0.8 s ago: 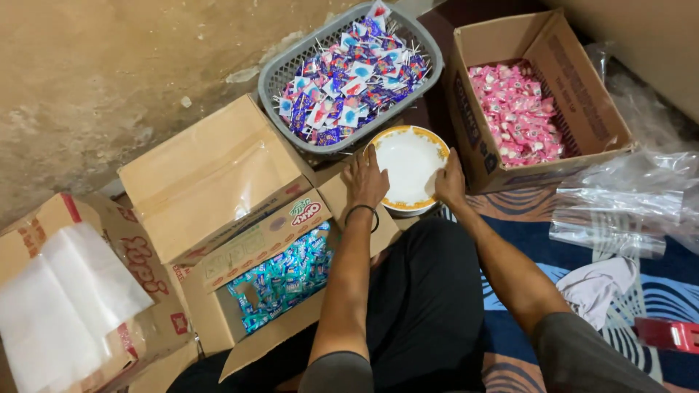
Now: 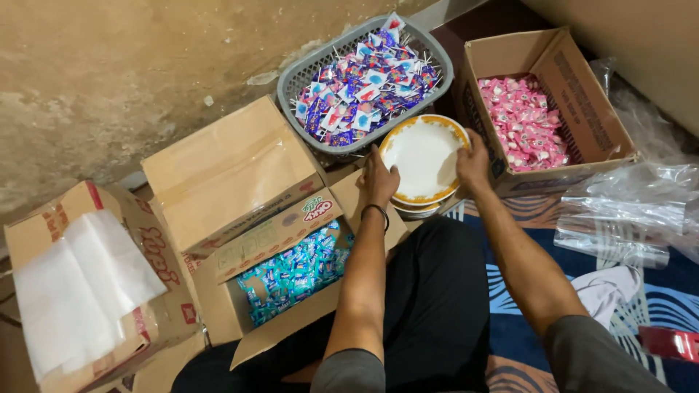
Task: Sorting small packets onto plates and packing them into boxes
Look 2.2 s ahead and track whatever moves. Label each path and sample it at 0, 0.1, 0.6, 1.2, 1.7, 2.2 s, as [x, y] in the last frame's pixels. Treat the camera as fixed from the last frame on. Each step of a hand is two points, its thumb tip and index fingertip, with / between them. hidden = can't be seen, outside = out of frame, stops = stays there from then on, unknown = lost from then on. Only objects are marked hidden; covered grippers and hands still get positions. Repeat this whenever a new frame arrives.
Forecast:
white plate with orange patterned rim: [424, 159] [427, 156] [309, 254] [274, 258] [280, 234] [281, 212]
left hand: [394, 168]/[373, 146] [388, 165]/[369, 143] [269, 279]/[243, 263] [228, 284]/[204, 267] [234, 255]/[208, 248] [227, 221]/[223, 209]
right hand: [462, 151]/[466, 131] [467, 150]/[472, 130] [344, 215]/[339, 202] [311, 220]/[308, 208] [316, 202]/[312, 189] [313, 180]/[311, 166]

